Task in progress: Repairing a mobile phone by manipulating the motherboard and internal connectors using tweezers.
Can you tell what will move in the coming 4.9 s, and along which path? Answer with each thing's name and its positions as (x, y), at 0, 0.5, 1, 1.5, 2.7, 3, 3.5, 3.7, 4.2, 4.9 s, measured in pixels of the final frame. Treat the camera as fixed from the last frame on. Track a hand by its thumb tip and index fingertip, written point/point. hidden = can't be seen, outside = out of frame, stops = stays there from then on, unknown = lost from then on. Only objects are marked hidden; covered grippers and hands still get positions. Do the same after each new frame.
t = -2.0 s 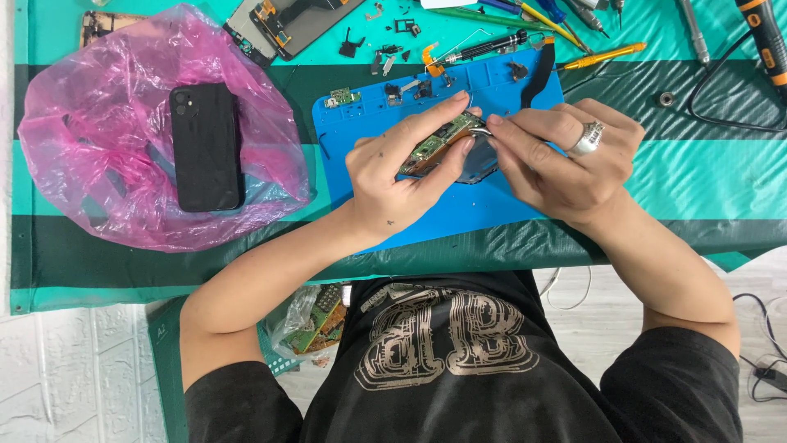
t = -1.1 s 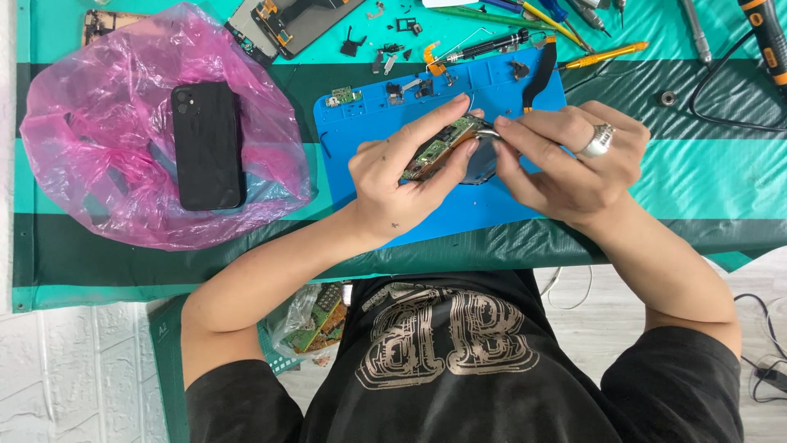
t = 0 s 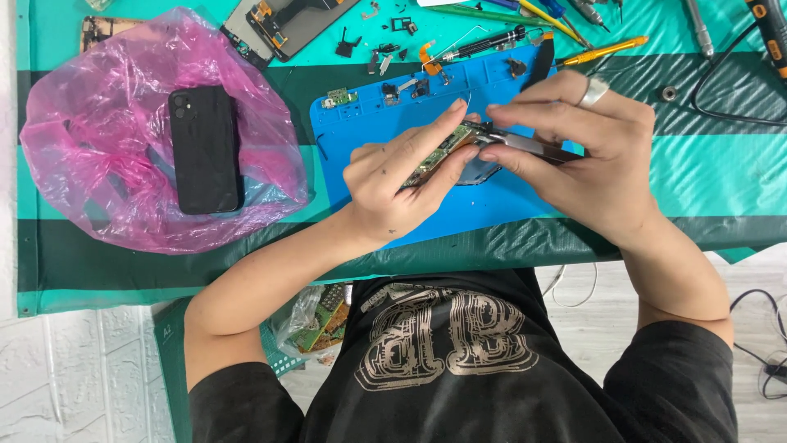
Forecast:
green phone motherboard: (439, 156) (442, 164) (435, 164) (439, 160) (438, 162) (435, 165) (434, 136) (432, 135) (431, 131) (437, 149)
metal tweezers: (526, 145) (528, 154) (521, 152) (525, 153) (516, 155) (514, 151) (527, 153) (507, 137) (511, 139) (478, 127)
left hand: (471, 143)/(453, 113) (471, 149)/(462, 130) (470, 147)/(457, 130) (473, 145)/(454, 120) (469, 147)/(450, 123) (467, 146)/(457, 129) (451, 132)/(444, 87) (450, 132)/(441, 90) (448, 129)/(441, 82) (456, 140)/(452, 106)
right hand: (479, 156)/(492, 123) (476, 165)/(492, 146) (469, 159)/(489, 143) (475, 161)/(492, 146) (471, 161)/(487, 146) (469, 160)/(486, 143) (475, 153)/(502, 125) (483, 148)/(498, 126) (497, 142)/(495, 123) (482, 136)/(491, 127)

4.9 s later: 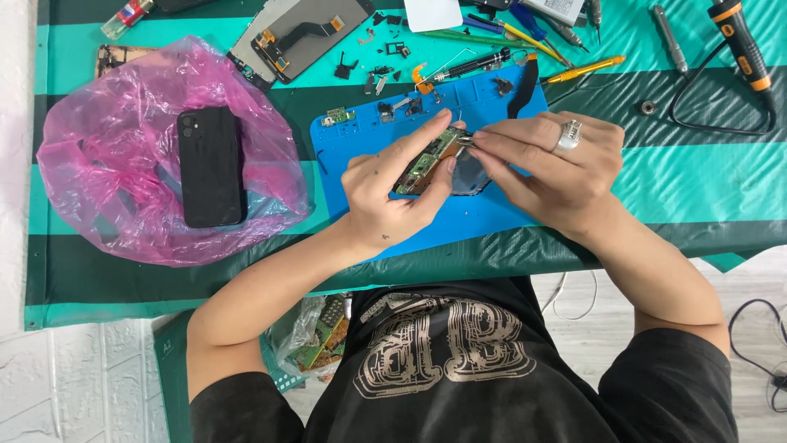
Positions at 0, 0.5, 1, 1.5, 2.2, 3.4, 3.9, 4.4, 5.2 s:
green phone motherboard: (429, 161) (430, 163) (431, 164) (431, 162) (416, 150) stops
metal tweezers: (466, 140) (466, 141) (466, 142) (470, 143) (487, 161) (481, 164) stops
opened phone frame with gray metal plate: (469, 175) (469, 175) (469, 175) (469, 175) (471, 179) (476, 190) stops
left hand: (447, 153)/(442, 122) (445, 153)/(442, 124) (448, 152)/(445, 125) (448, 154)/(445, 123) (446, 149)/(440, 132) (437, 157)/(446, 157) stops
right hand: (470, 148)/(478, 140) (471, 152)/(477, 139) (472, 155)/(476, 143) (475, 149)/(478, 143) (464, 167)/(472, 159) (461, 175)/(463, 171) (461, 177)/(466, 174) (465, 175)/(465, 166) (465, 177)/(462, 166)

